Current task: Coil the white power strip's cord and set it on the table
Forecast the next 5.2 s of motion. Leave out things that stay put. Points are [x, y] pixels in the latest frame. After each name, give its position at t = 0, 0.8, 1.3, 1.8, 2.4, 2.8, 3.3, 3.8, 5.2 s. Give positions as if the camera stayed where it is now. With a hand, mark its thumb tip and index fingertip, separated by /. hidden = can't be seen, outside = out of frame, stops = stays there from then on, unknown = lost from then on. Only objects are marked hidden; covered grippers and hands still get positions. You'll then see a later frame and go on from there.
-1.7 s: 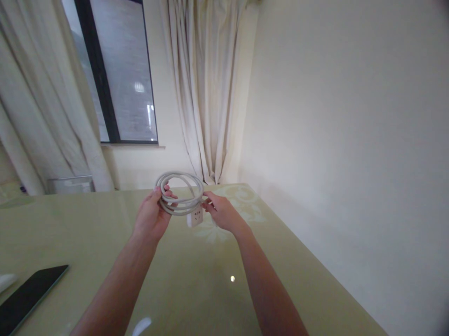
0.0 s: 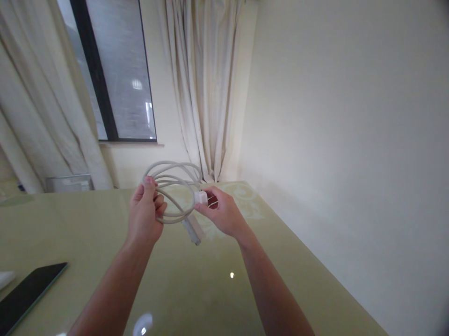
white power strip with cord: [192, 230] [195, 233] [200, 233] [196, 209] [194, 207] [188, 217] [183, 220] [193, 230] [190, 228]
left hand: [154, 174]/[155, 187] [206, 203]/[198, 208] [205, 202]/[201, 191] [212, 213]/[201, 202] [208, 210]/[197, 201] [196, 200]/[189, 187] [184, 188]/[185, 195] [200, 191]/[201, 200] [202, 210]/[199, 199]
right hand: [194, 206]/[197, 196] [211, 187]/[211, 185] [217, 184]/[212, 182] [221, 184]/[213, 198] unknown

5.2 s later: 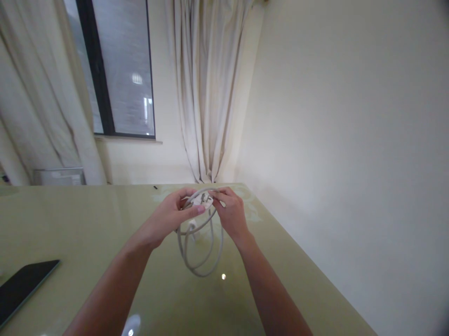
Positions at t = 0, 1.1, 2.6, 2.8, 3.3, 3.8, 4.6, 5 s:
white power strip with cord: [192, 228] [192, 229] [194, 227] [175, 221] [176, 222] [180, 216] [169, 204] [163, 211]
left hand: [206, 210]/[203, 199] [200, 195]/[197, 194] [183, 189]/[169, 194] [182, 190]/[172, 191] [178, 196]/[177, 194] [171, 185]/[174, 177] [151, 184]/[149, 169] [145, 182]/[142, 172]
right hand: [212, 198]/[205, 192] [211, 197]/[203, 188] [226, 190]/[226, 185] [269, 175]/[271, 170] [281, 175]/[285, 167] [191, 214]/[195, 206] [183, 221]/[184, 199] [183, 220]/[185, 210]

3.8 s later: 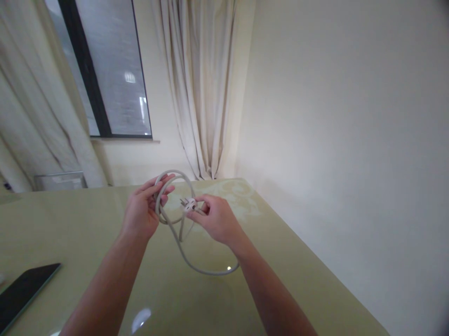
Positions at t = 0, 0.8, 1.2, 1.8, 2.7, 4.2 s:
white power strip with cord: [175, 215] [164, 203] [158, 210] [165, 226] [190, 242] [201, 218]
left hand: [165, 184]/[167, 176] [144, 183]/[141, 169] [138, 183]/[134, 172] [162, 189]/[161, 174] [190, 203]/[206, 196] [209, 201]/[208, 208]
right hand: [187, 212]/[191, 204] [181, 219]/[180, 197] [180, 218]/[182, 208] [208, 211]/[212, 207] [179, 221]/[183, 231] [198, 223]/[190, 206]

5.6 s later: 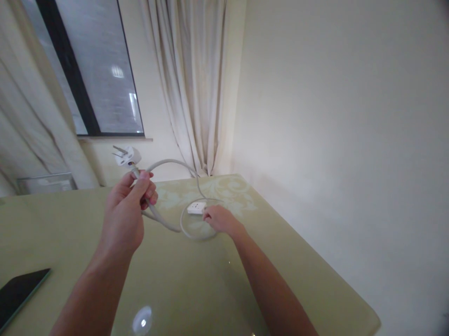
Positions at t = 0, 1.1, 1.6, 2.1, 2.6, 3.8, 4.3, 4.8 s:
white power strip with cord: [196, 208] [202, 202] [223, 160] [215, 163] [228, 160] [326, 4] [235, 172] [207, 221]
left hand: [154, 171]/[153, 178] [158, 175]/[159, 184] [182, 194]/[179, 197] [193, 195]/[188, 191] [182, 191]/[187, 189] [71, 74]/[83, 82] [184, 206]/[185, 202] unknown
right hand: [210, 219]/[206, 222] [225, 187]/[223, 192] [244, 168]/[241, 169] [228, 173]/[229, 174] [241, 169]/[244, 174] [327, 56]/[293, 77] [238, 196]/[233, 210] [213, 239]/[210, 246]

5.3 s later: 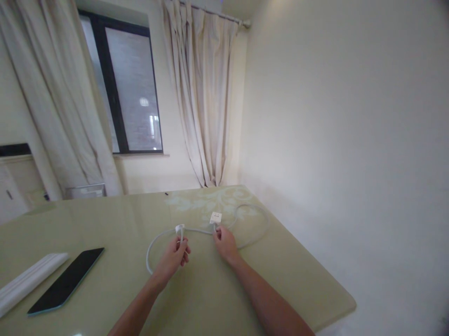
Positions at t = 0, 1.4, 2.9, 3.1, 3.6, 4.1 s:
white power strip with cord: [215, 218] [223, 215] [216, 220] [208, 213] [215, 218] [219, 214]
left hand: [189, 235]/[188, 242] [184, 198]/[182, 204] [189, 206]/[190, 205] [190, 204]/[188, 203] [195, 207]/[199, 192] [185, 206]/[188, 194]
right hand: [215, 231]/[214, 234] [223, 229]/[218, 227] [193, 204]/[193, 202] [189, 212]/[192, 213] [198, 190]/[197, 201] [185, 196]/[187, 210]

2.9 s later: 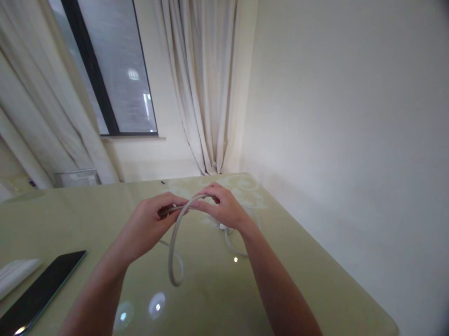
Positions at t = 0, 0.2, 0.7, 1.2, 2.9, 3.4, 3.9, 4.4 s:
white power strip with cord: [223, 226] [211, 216] [221, 223] [227, 221] [224, 255] [200, 269] [233, 253] [229, 202]
left hand: [186, 208]/[188, 205] [188, 205]/[186, 203] [195, 209]/[200, 189] [181, 211]/[185, 191] [129, 145]/[117, 163] [194, 167]/[191, 175] [141, 154]/[125, 164] [135, 169]/[121, 181]
right hand: [192, 205]/[193, 201] [187, 217]/[192, 216] [198, 187]/[198, 201] [180, 197]/[184, 215] [228, 178]/[229, 177] [187, 181]/[181, 182] [228, 217]/[221, 219] [227, 204]/[224, 204]

